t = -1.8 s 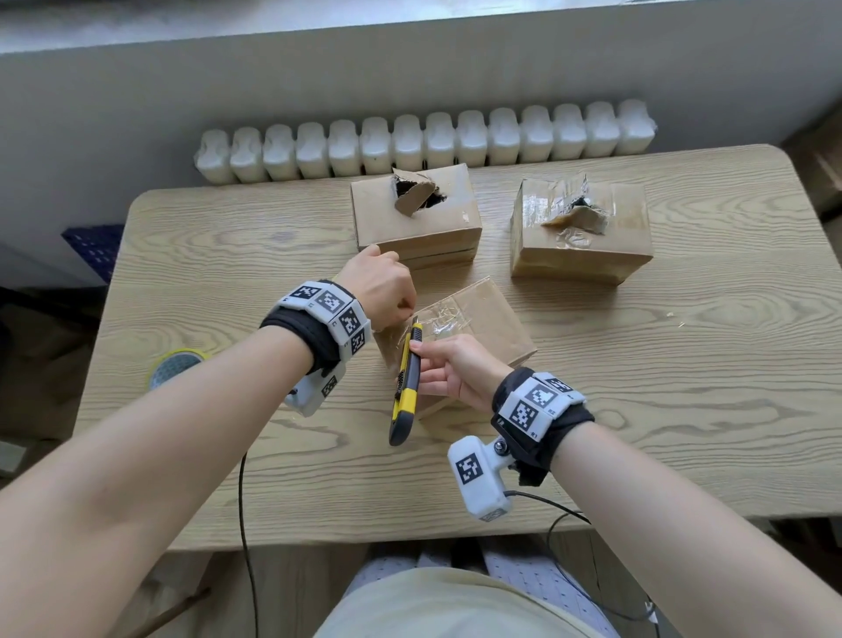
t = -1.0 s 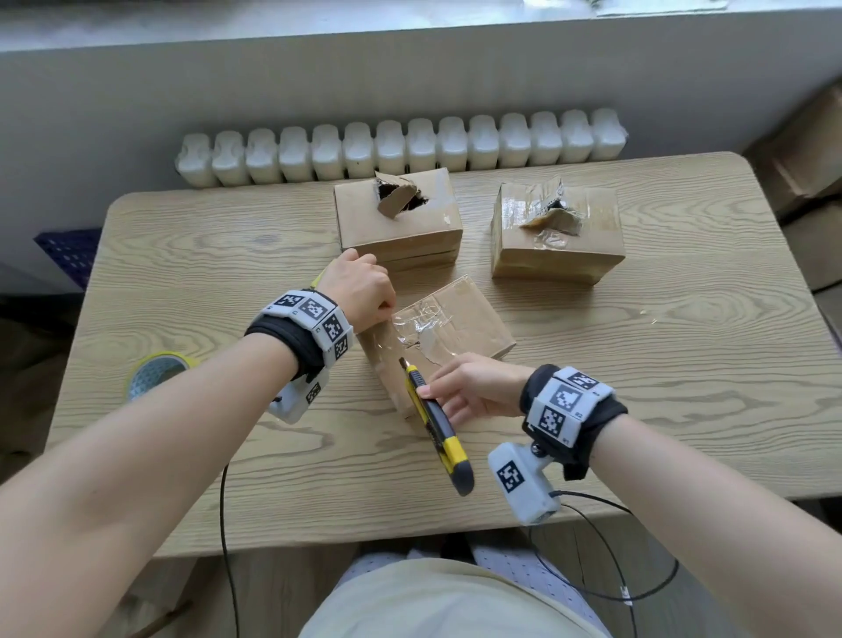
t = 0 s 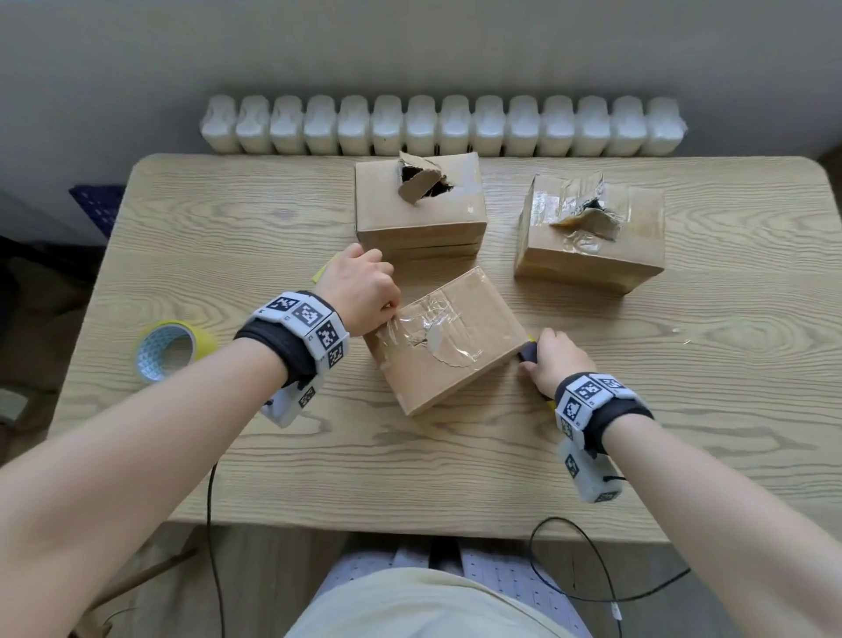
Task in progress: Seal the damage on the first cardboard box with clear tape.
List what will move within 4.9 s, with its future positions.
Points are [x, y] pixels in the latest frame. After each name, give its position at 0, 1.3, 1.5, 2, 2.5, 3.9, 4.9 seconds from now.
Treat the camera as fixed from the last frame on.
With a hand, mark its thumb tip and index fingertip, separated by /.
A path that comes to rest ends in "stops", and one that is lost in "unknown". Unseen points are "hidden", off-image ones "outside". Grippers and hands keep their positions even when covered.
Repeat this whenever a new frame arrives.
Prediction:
thin yellowish roll of clear tape: [331, 276] [328, 322] [334, 336] [362, 340] [322, 358] [331, 347] [330, 350]
left hand: [398, 304]/[388, 309] [365, 289]/[363, 289] [351, 303]/[369, 305] [365, 352]/[356, 350] [356, 351]/[330, 357] [364, 333]/[335, 343] [335, 353]/[343, 339]
right hand: [523, 360]/[544, 347] [401, 354]/[396, 312] [374, 301]/[380, 307] [407, 300]/[408, 303] [445, 325]/[448, 327] [441, 321]/[466, 287] [380, 414]/[355, 302]

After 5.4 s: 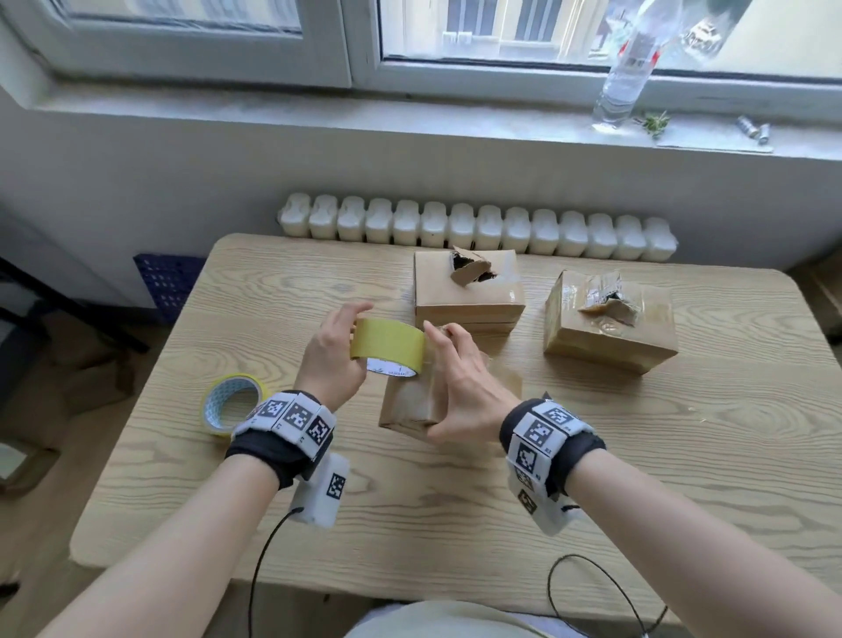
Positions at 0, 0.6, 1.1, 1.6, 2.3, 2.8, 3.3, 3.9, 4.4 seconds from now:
cardboard box with taped patch and shipping label: [445, 392] [474, 400] [508, 400] [522, 401] [522, 400] [515, 403] [479, 412] [471, 424] [468, 424]
thin yellowish roll of clear tape: [387, 347] [471, 341] [454, 344] [464, 354] [463, 359] [460, 354] [500, 359] [463, 376] [457, 382]
left hand: [358, 354]/[372, 309] [440, 340]/[454, 308] [416, 342]/[464, 306] [431, 355]/[469, 316] [423, 363]/[474, 307] [425, 359]/[445, 306] [472, 366]/[483, 332] [438, 381]/[466, 342] [440, 398]/[448, 362]
right hand: [425, 431]/[428, 321] [480, 439]/[520, 323] [541, 457]/[549, 342] [557, 470]/[570, 344] [528, 420]/[552, 350] [491, 441]/[496, 324] [494, 456]/[529, 350] [525, 484]/[548, 381] [513, 476]/[532, 368]

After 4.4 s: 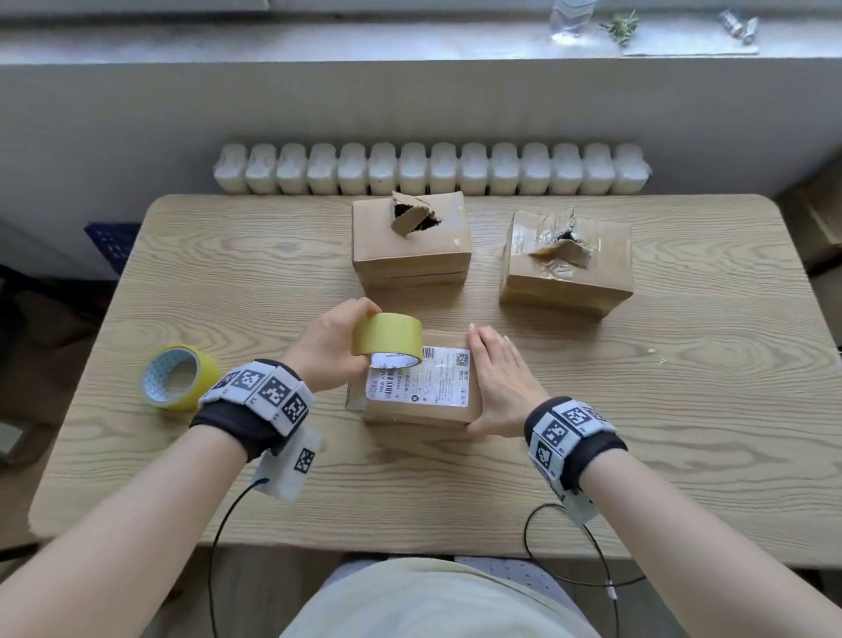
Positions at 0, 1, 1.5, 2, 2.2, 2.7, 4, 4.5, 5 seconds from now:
cardboard box with taped patch and shipping label: [416, 380] [414, 391] [417, 394] [420, 395] [419, 395] [418, 396] [418, 395] [365, 352] [401, 368]
thin yellowish roll of clear tape: [388, 341] [323, 360] [304, 383] [310, 395] [311, 398] [317, 405] [321, 405] [321, 288] [415, 294]
left hand: [370, 358]/[378, 320] [356, 342]/[335, 356] [341, 359]/[332, 358] [343, 370]/[335, 371] [345, 373]/[337, 375] [349, 381]/[340, 376] [350, 387]/[337, 373] [290, 300]/[285, 255] [383, 298]/[386, 265]
right hand: [454, 431]/[473, 320] [468, 433]/[462, 319] [473, 436]/[457, 321] [477, 433]/[457, 322] [479, 433]/[457, 323] [474, 438]/[457, 324] [370, 471]/[349, 357] [352, 392]/[367, 262] [386, 390]/[435, 281]

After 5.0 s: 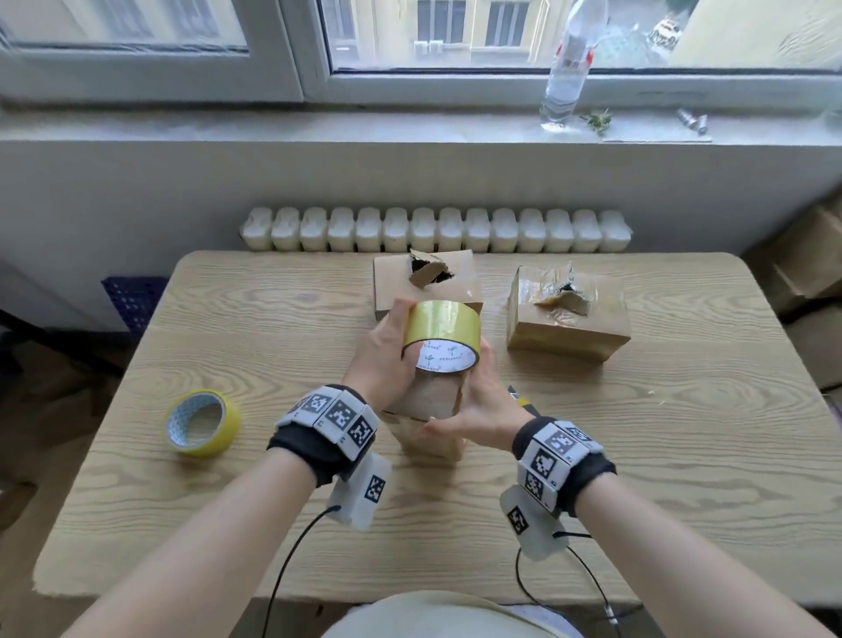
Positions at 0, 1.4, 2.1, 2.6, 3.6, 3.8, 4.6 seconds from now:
cardboard box with taped patch and shipping label: [429, 405] [455, 393] [457, 396] [453, 399] [419, 421] [419, 422] [429, 426]
thin yellowish roll of clear tape: [442, 337] [374, 379] [378, 386] [383, 389] [462, 406] [461, 409] [381, 405]
left hand: [413, 341]/[415, 311] [393, 381]/[390, 345] [395, 386]/[392, 352] [395, 392]/[397, 359] [435, 408]/[448, 377] [430, 417]/[448, 383] [403, 414]/[409, 370]
right hand: [417, 426]/[457, 326] [470, 442]/[484, 326] [481, 477]/[471, 352] [419, 458]/[409, 334] [451, 495]/[491, 386] [452, 482]/[490, 383] [470, 475]/[481, 380]

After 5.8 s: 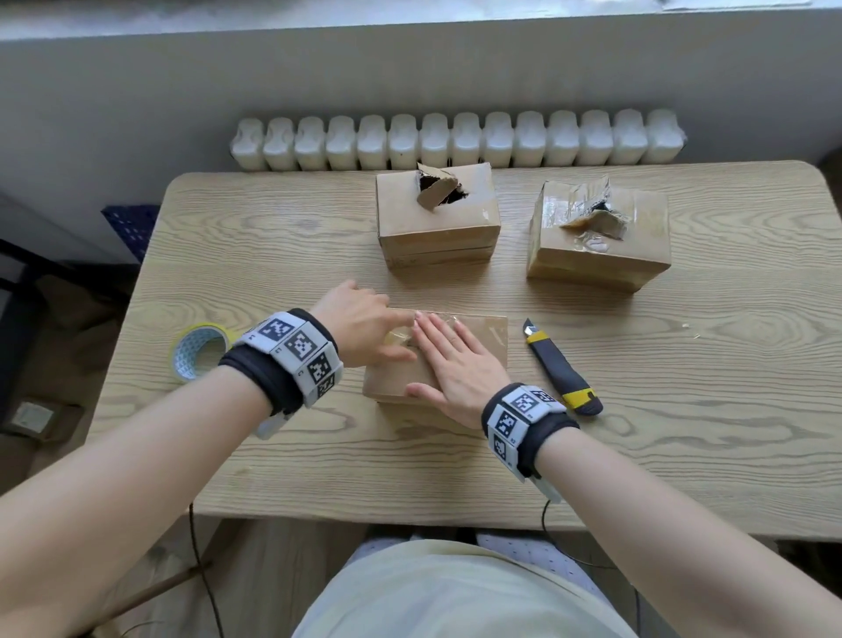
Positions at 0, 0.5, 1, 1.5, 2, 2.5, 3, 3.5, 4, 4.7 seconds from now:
yellow and black utility knife: [562, 368] [562, 368] [553, 361] [531, 318] [410, 387] [413, 394] [495, 383] [551, 375] [543, 376] [554, 397]
thin yellowish roll of clear tape: hidden [359, 341] [354, 342] [356, 342] [358, 346] [356, 345] [327, 349] [321, 365] [324, 377] [326, 383]
left hand: [418, 350]/[417, 317] [405, 325]/[393, 309] [394, 306]/[387, 308] [387, 305]/[386, 312] [388, 306]/[385, 313] [389, 306]/[388, 310] [367, 317]/[352, 320] [338, 358]/[331, 358] [350, 393]/[352, 390] [405, 377]/[400, 332]
right hand: [408, 382]/[415, 320] [479, 364]/[484, 317] [534, 360]/[556, 344] [524, 297]/[527, 287] [407, 363]/[401, 364] [405, 364]/[401, 372] [489, 358]/[480, 351] [541, 374]/[551, 359] [528, 364]/[547, 347] [420, 378]/[415, 331]

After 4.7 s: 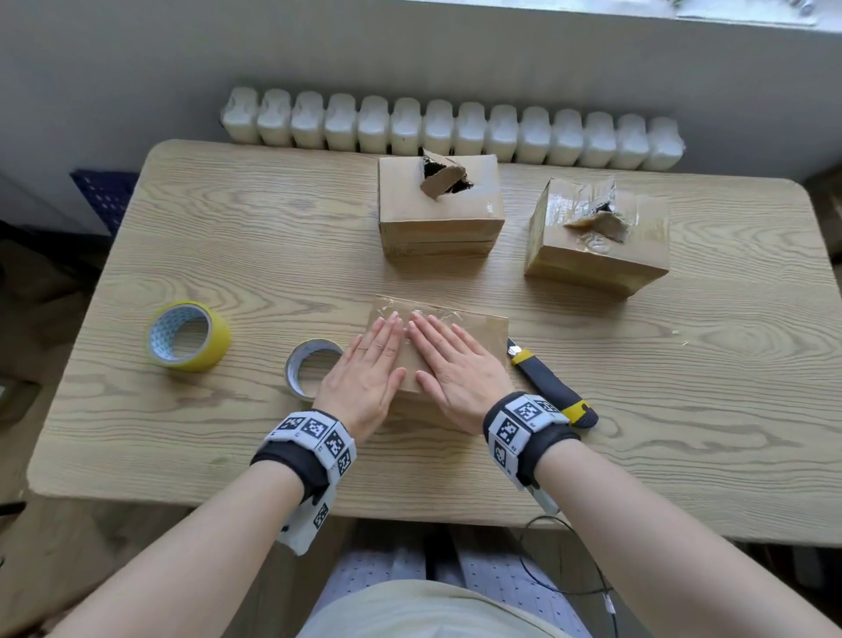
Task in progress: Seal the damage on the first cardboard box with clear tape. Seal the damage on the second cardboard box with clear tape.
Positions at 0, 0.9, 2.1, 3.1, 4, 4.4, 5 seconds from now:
cardboard box with taped patch and shipping label: [435, 349] [434, 356] [286, 247] stops
cardboard box with torn hole and loose flap: [439, 205] [439, 205] [439, 205] [439, 205] [442, 204] [461, 290] [445, 353]
left hand: [402, 369]/[397, 322] [390, 363]/[375, 322] [229, 269]/[229, 235] [391, 232]/[379, 238] [389, 218]/[380, 199] [404, 312]/[388, 283] [424, 377]/[404, 327]
right hand: [416, 370]/[413, 322] [493, 379]/[501, 345] [329, 268]/[351, 223] [475, 231]/[479, 236] [496, 218]/[505, 175] [518, 320]/[519, 276] [500, 375]/[511, 335]

